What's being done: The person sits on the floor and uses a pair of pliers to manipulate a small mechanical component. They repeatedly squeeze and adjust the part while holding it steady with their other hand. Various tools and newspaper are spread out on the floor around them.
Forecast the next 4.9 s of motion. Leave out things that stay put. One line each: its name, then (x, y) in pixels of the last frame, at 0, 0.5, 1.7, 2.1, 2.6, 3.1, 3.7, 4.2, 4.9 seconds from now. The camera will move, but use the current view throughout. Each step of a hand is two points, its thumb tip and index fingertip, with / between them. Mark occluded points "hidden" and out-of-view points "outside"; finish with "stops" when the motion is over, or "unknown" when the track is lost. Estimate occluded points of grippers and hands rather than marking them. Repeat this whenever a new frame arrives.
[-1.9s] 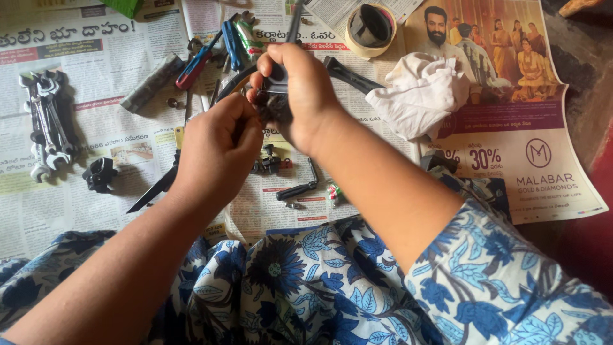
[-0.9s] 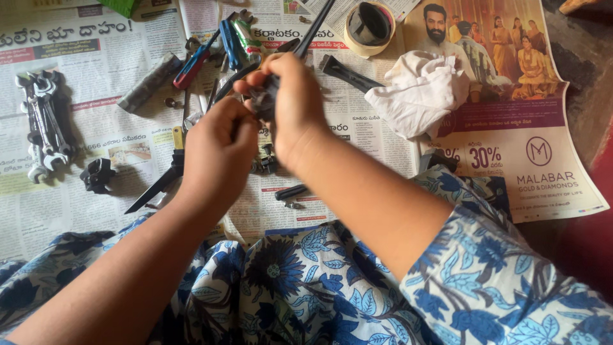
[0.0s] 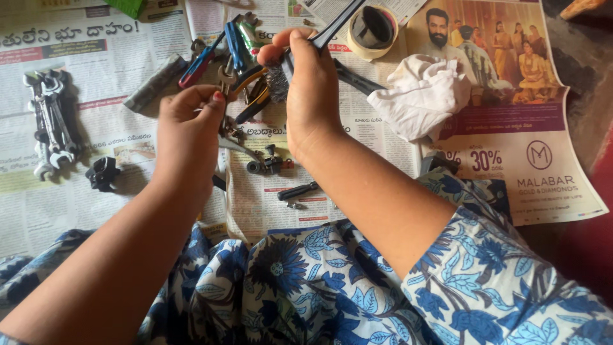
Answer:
black long-handled brush: (316, 42) (319, 44) (337, 50) (328, 48) (332, 47) (318, 50) (248, 100) (259, 104) (278, 77)
small silver spanner: (223, 100) (227, 88) hidden hidden (41, 115) (43, 112) hidden hidden hidden
left hand: (219, 95)/(226, 98) (218, 92)/(232, 96) (57, 125)/(45, 124) (66, 133)/(57, 134) (69, 137)/(48, 134) (64, 133)/(37, 125) (68, 101)/(49, 113) (70, 120)/(52, 108) (85, 110)/(67, 91)
right hand: (297, 40)/(279, 45) (301, 39)/(282, 47) (316, 42)/(304, 39) (308, 46)/(296, 37) (319, 38)/(302, 38) (297, 65)/(289, 75) (258, 110)/(250, 96) (270, 113)/(270, 110) (283, 91)/(282, 88)

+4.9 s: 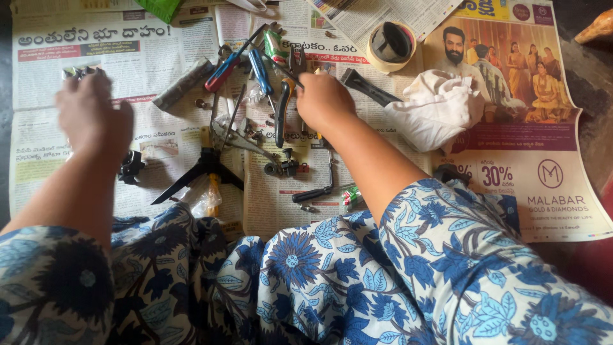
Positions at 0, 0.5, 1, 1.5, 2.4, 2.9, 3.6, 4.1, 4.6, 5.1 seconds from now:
black long-handled brush: (299, 83) (274, 115) (281, 109) (328, 62) (323, 64) (327, 65) (343, 31) (312, 24) (318, 51) (291, 76)
dark open-ended spanner: hidden (248, 62) (248, 62) (248, 62) (248, 62) (247, 64) (260, 78) (261, 105) (256, 106) (243, 114)
red and blue screwdriver: (228, 64) (228, 64) (228, 64) (239, 27) (227, 47) (233, 48) (231, 74) stops
left hand: (124, 107)/(110, 89) (210, 114)/(206, 83) (214, 73)/(211, 56) (246, 59)/(253, 42) (228, 75)/(230, 76) (234, 70)/(232, 68) (248, 82)/(258, 79) (254, 111)/(262, 104) (255, 115)/(269, 94) (234, 116)/(248, 103)
right hand: (303, 97)/(302, 94) (284, 119)/(275, 112) (296, 119)/(283, 121) (322, 89)/(311, 89) (317, 88)/(307, 87) (318, 83)/(307, 83) (330, 24)/(317, 45) (286, 55)/(281, 19) (275, 78)/(281, 56) (259, 96)/(258, 77)

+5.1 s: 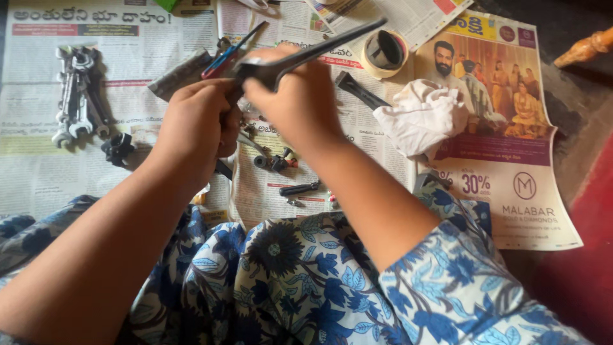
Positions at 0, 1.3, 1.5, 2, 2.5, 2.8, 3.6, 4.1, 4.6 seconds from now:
black long-handled brush: (287, 64) (303, 53) (274, 72) (280, 71) (279, 71) (316, 56) (293, 68) (292, 66) (282, 69)
dark open-ended spanner: (233, 98) (242, 99) (227, 104) (230, 106) (229, 107) (247, 106) (238, 108) stops
left hand: (224, 101)/(240, 89) (231, 112)/(248, 89) (225, 107)/(237, 107) (226, 109)/(241, 102) (227, 114)/(239, 116) (234, 119)/(254, 100) (229, 119)/(250, 105) (228, 120)/(248, 103) (230, 118)/(241, 110)
right hand: (252, 82)/(253, 62) (266, 74)/(270, 51) (239, 99)/(239, 77) (243, 98)/(252, 74) (241, 102)/(245, 77) (273, 77)/(280, 55) (249, 94)/(257, 72) (249, 93)/(258, 72) (245, 98)/(251, 78)

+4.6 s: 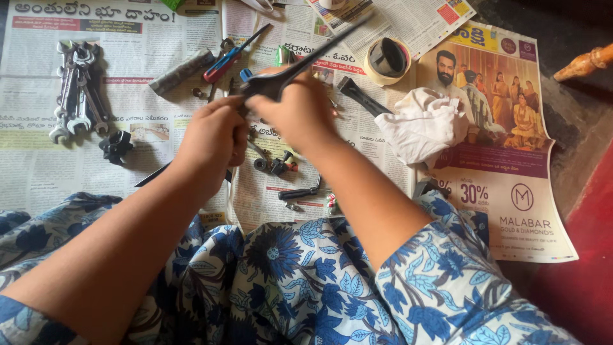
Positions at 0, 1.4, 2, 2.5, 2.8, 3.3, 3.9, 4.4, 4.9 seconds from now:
black long-handled brush: (289, 74) (307, 70) (308, 69) (353, 57) (356, 54) (287, 79) stops
dark open-ended spanner: (243, 110) (252, 110) (250, 108) (256, 101) (256, 103) (232, 113) (231, 115) (234, 108) (233, 109)
left hand: (236, 120)/(247, 112) (241, 124)/(255, 101) (241, 120)/(256, 97) (245, 116)/(269, 96) (243, 107)/(269, 95) (233, 108)/(238, 109) (232, 112)/(235, 113) (231, 102)/(241, 105) (231, 108)/(244, 105)
right hand: (252, 101)/(258, 81) (270, 88)/(274, 69) (262, 94)/(269, 78) (302, 67)/(308, 75) (298, 58)/(300, 69) (244, 105)/(246, 88) (240, 106)/(249, 89) (244, 95)/(252, 83) (244, 102)/(255, 86)

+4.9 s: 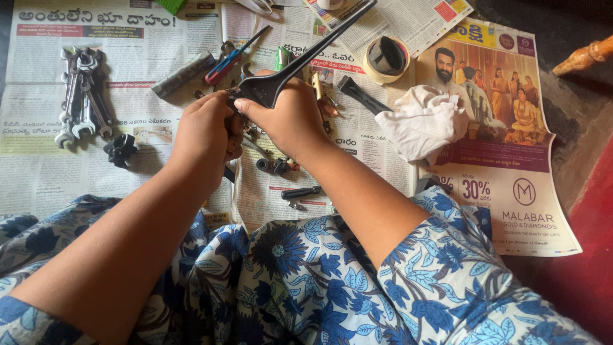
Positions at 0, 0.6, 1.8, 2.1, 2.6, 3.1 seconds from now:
black long-handled brush: (285, 76) (275, 76) (290, 64) (286, 67) (274, 75) (280, 77)
right hand: (241, 103)/(252, 87) (242, 109)/(256, 91) (244, 87)/(250, 76) (242, 81)/(240, 73) (233, 93)/(230, 78) (239, 91)/(236, 75)

